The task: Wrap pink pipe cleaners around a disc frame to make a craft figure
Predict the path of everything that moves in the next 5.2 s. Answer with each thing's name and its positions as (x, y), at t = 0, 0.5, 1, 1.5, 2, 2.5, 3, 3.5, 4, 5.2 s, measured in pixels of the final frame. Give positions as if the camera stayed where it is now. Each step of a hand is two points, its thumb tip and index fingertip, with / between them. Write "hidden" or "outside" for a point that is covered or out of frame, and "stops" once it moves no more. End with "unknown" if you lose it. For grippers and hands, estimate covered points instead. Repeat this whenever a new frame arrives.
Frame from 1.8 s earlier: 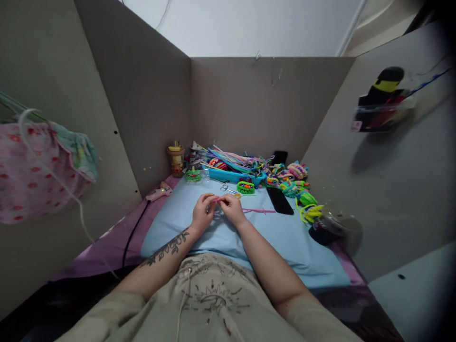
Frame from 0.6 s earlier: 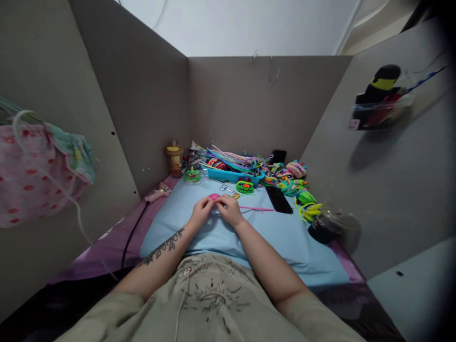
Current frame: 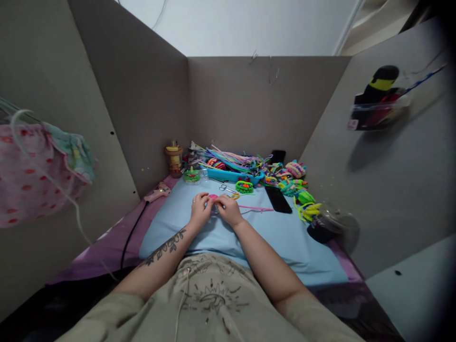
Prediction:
clear disc frame with pink woven center: (212, 199) (212, 200) (211, 199) (210, 199) (210, 197) (211, 194) (210, 195) (206, 193) (189, 189) (207, 194)
pink pipe cleaner: (247, 208) (246, 208) (247, 209) (247, 210) (246, 208) (247, 207) (246, 207) (244, 205) (217, 193) (223, 195)
left hand: (211, 200)/(213, 202) (210, 200)/(212, 202) (211, 201)/(212, 200) (202, 197)/(201, 193) (207, 199)/(209, 195) (213, 203)/(212, 198) (213, 201)/(212, 198) (210, 200)/(208, 194) (195, 193)/(191, 188) (210, 200)/(208, 193)
right hand: (217, 203)/(213, 204) (215, 204)/(212, 205) (216, 202)/(214, 201) (221, 199)/(217, 201) (218, 201)/(215, 204) (219, 198)/(216, 200) (217, 200)/(215, 203) (218, 200)/(216, 200) (236, 194)/(233, 195) (231, 189)/(232, 189)

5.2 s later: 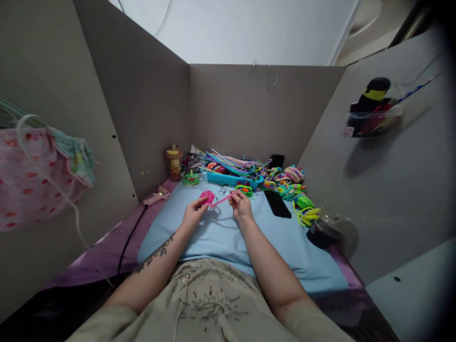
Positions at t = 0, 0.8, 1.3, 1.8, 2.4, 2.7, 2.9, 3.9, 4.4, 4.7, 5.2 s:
clear disc frame with pink woven center: (207, 198) (210, 199) (213, 197) (192, 189) (198, 190) (208, 195) (209, 195) (211, 198) (208, 198) (206, 197) (210, 200)
pink pipe cleaner: (223, 199) (227, 200) (231, 194) (209, 213) (199, 230) (206, 237) (206, 238) (236, 236) (229, 240) (230, 225) (244, 199)
left hand: (210, 204)/(208, 197) (212, 206)/(211, 199) (214, 206)/(216, 199) (198, 193)/(194, 188) (201, 194)/(197, 189) (213, 201)/(209, 195) (214, 203)/(211, 196) (216, 205)/(214, 199) (213, 202)/(211, 195) (211, 201)/(208, 194) (213, 202)/(212, 199)
right hand: (231, 193)/(233, 193) (217, 204)/(218, 206) (216, 209)/(215, 204) (213, 218)/(209, 208) (220, 201)/(218, 204) (218, 202)/(216, 201) (219, 200)/(218, 200) (217, 202)/(219, 206) (217, 205)/(214, 202) (212, 211)/(207, 208) (218, 200)/(218, 202)

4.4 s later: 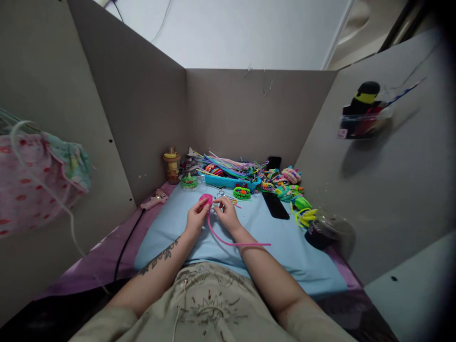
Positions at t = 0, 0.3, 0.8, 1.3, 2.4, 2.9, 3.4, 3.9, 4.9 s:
clear disc frame with pink woven center: (206, 200) (204, 200) (208, 202) (208, 202) (209, 199) (207, 199) (212, 204) (212, 204) (217, 200)
pink pipe cleaner: (228, 243) (229, 228) (242, 202) (236, 211) (224, 188) (222, 188) (225, 188) (221, 185) (231, 188)
left hand: (211, 205)/(209, 198) (209, 203)/(206, 197) (211, 205)/(211, 202) (210, 203)/(209, 200) (213, 206)/(214, 203) (212, 206)/(211, 202) (215, 210)/(216, 207) (215, 209)/(215, 206) (212, 209)/(209, 204)
right hand: (215, 208)/(212, 204) (210, 214)/(205, 211) (216, 203)/(216, 204) (211, 207)/(210, 205) (216, 202)/(217, 208) (215, 202)/(215, 205) (220, 199)/(219, 202) (220, 203)/(219, 202) (224, 197)/(226, 204)

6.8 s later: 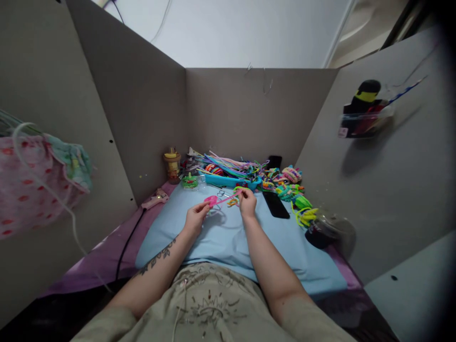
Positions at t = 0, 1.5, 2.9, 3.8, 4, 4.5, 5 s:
pink pipe cleaner: hidden (229, 205) (206, 239) (204, 235) (213, 238) (211, 239) (214, 243)

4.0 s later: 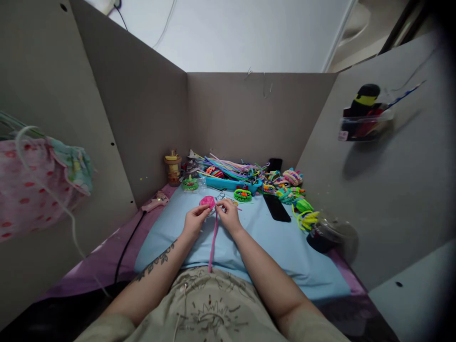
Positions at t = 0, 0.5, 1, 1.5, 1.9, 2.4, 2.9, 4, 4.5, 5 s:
pink pipe cleaner: (213, 241) (211, 242) (213, 247) (201, 246) (217, 232) (205, 235) (229, 195) (219, 190) (221, 189) (224, 187)
right hand: (217, 207)/(216, 207) (216, 206)/(217, 205) (216, 207)/(217, 208) (217, 207)/(219, 213) (214, 214)/(209, 208) (207, 218)/(203, 216) (222, 201)/(221, 201) (218, 203)/(219, 207) unknown

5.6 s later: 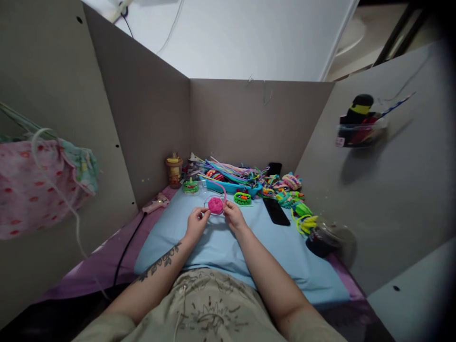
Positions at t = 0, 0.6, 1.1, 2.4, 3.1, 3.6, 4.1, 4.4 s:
clear disc frame with pink woven center: (216, 205) (214, 206) (213, 207) (210, 206) (213, 208) (214, 209) (206, 205) (203, 204)
pink pipe cleaner: (223, 190) (220, 192) (219, 192) (221, 201) (225, 208) (227, 208) (224, 205) (221, 203)
right hand: (222, 204)/(225, 210) (219, 206)/(223, 212) (219, 207)/(223, 213) (214, 209)/(217, 215) (228, 204)/(227, 202) (231, 202)/(231, 200) (235, 200)/(235, 198) (229, 201)/(230, 201)

